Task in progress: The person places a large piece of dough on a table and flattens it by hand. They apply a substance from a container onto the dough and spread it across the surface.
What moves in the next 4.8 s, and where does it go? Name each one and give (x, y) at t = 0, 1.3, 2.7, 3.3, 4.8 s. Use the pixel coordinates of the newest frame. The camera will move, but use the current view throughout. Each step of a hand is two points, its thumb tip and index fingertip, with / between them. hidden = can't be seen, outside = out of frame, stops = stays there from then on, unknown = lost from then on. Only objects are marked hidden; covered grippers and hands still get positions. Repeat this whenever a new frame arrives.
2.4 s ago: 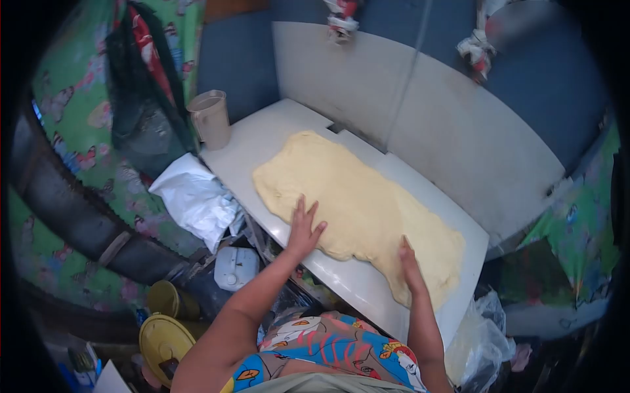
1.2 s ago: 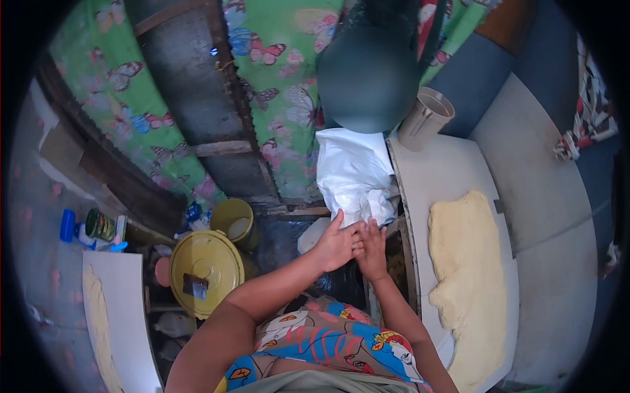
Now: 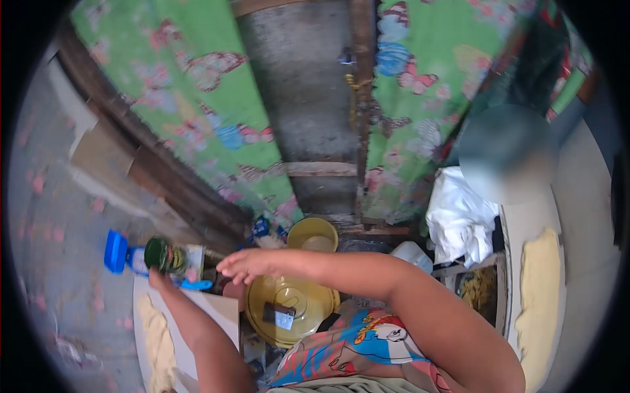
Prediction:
large sheet of pale yellow dough: (540, 305) (540, 305) (537, 311) (530, 314) (541, 306)
small green tub with handle: (165, 256) (542, 291) (538, 206) stops
left hand: (153, 262)/(153, 259) (537, 277)/(540, 267) (550, 246)/(552, 232) (530, 291)/(541, 273) (522, 286)/(521, 276)
right hand: (223, 272)/(218, 270) (523, 288)/(521, 276) (550, 257)/(549, 255) (539, 343)/(543, 342) (529, 305)/(535, 297)

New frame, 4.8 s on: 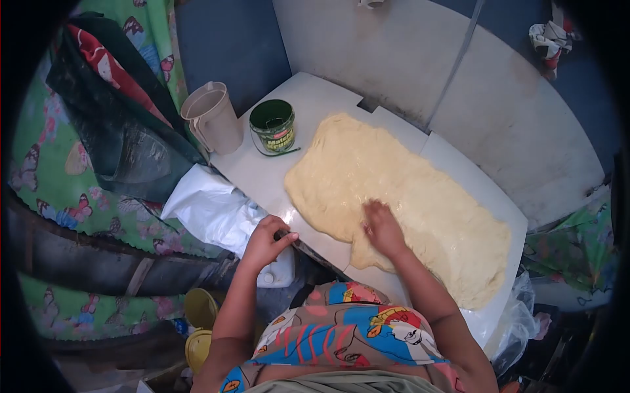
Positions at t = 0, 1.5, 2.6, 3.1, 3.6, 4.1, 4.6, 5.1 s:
large sheet of pale yellow dough: (399, 198) (394, 179) (418, 214) (430, 219) (442, 230) (435, 223) (429, 225) (428, 222)
left hand: (295, 240)/(289, 229) (307, 171)/(308, 162) (389, 199)/(376, 173) (428, 253)/(426, 227) (439, 273)/(441, 244) (437, 315)/(445, 288) (399, 232)/(381, 207) (344, 236)/(348, 229)
right hand: (362, 225)/(366, 207) (294, 234)/(289, 205) (454, 215)/(440, 212) (425, 248)/(430, 225) (456, 285)/(451, 270) (402, 254)/(406, 227) (424, 278)/(422, 260) (359, 259)/(361, 226)

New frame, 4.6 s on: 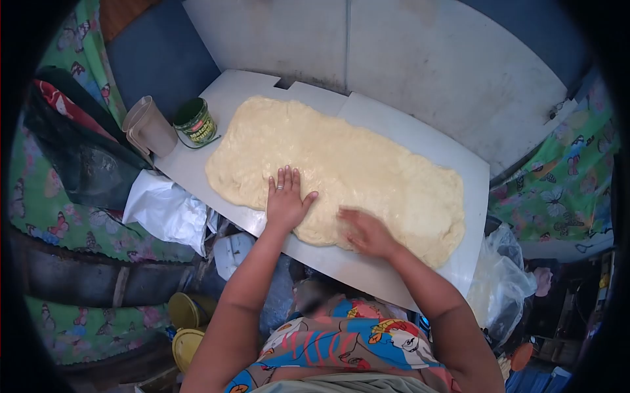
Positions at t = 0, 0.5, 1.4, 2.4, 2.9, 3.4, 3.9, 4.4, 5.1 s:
large sheet of pale yellow dough: (337, 177) (327, 173) (308, 170) (292, 154) (307, 149) (310, 166) (312, 166) (321, 172) (344, 182)
left hand: (315, 193)/(293, 172) (242, 201)/(255, 196) (246, 174)/(243, 161) (181, 160)/(197, 157) (240, 123)/(243, 115) (269, 106)/(259, 94) (301, 127)/(298, 104) unknown
right hand: (344, 236)/(338, 217) (273, 225)/(274, 193) (232, 229)/(236, 199) (209, 195)/(211, 168) (248, 134)/(249, 116) (273, 116)/(283, 100) (309, 136)/(323, 120) (346, 151)/(369, 137) (388, 170)/(414, 156)

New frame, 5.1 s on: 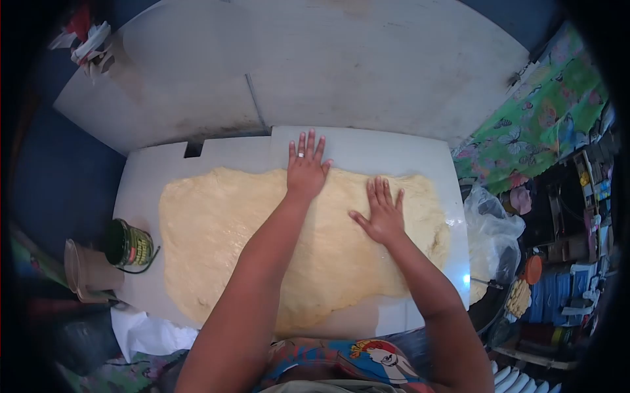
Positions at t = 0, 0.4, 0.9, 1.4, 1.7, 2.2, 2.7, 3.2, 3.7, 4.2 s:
large sheet of pale yellow dough: (310, 244) (312, 236) (318, 231) (320, 236) (324, 233) (319, 232) (324, 241) (340, 248) (324, 254) (299, 281)
left hand: (332, 163)/(324, 139) (375, 237)/(362, 206) unknown
right hand: (352, 213)/(372, 181) (348, 168)/(363, 144) (390, 238)/(396, 209) (397, 199)/(395, 178) (431, 160)/(411, 157) (396, 190)/(404, 166) (397, 193)/(399, 168) (424, 267)/(429, 244) (394, 267)/(407, 238) (406, 198)/(422, 161)

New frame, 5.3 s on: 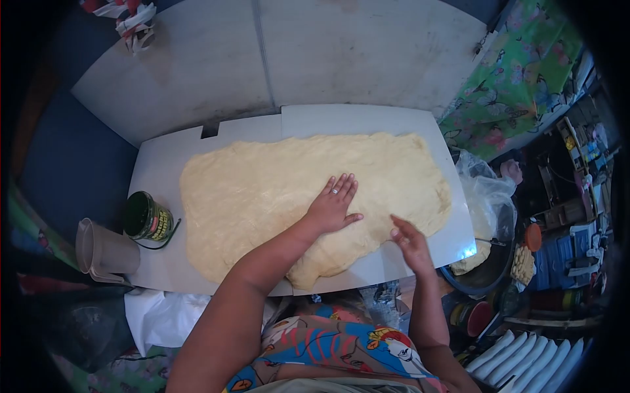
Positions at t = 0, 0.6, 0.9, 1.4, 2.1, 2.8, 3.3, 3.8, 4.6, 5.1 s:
large sheet of pale yellow dough: (305, 201) (323, 199) (336, 205) (352, 206) (350, 203) (349, 200) (353, 202) (342, 195) (356, 186) (362, 197)
left hand: (361, 214)/(353, 180) (384, 216)/(370, 180) unknown
right hand: (391, 231)/(391, 219) (368, 177)/(369, 157) (379, 218)/(376, 193) (412, 243)/(404, 233) (389, 257)/(377, 234) (421, 182)/(421, 165) (463, 161)/(448, 158) (413, 150)/(413, 134) (441, 214)/(445, 194) (467, 209)/(469, 194)

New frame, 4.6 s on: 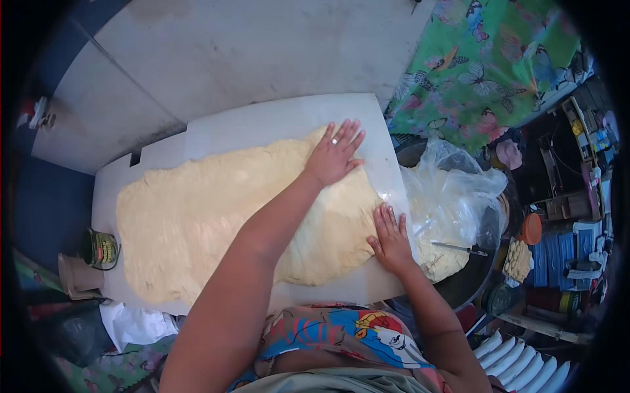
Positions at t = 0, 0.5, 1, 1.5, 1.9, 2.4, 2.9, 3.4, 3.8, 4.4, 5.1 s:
large sheet of pale yellow dough: (246, 211) (249, 225) (244, 234) (235, 230) (221, 231) (208, 228) (204, 228) (181, 236) (157, 235) (154, 240) (153, 249)
left hand: (361, 165)/(362, 130) (389, 278)/(401, 242) (326, 247)/(315, 214) (322, 267)/(304, 237) (288, 274)/(275, 246) (240, 218)/(218, 196) (191, 203)/(177, 185) (149, 260)/(132, 249) (153, 280)/(136, 266) (140, 289)/(130, 271) (114, 299)/(112, 283)
right hand: (368, 238)/(378, 210) (403, 238)/(415, 211) (325, 229)/(338, 195) (333, 228)/(345, 197) (330, 175)/(359, 156) (255, 194)/(273, 158) (240, 212)/(251, 175) (149, 229)/(148, 197) (116, 234)/(113, 206) (122, 252)/(117, 230) (133, 293)/(126, 270)

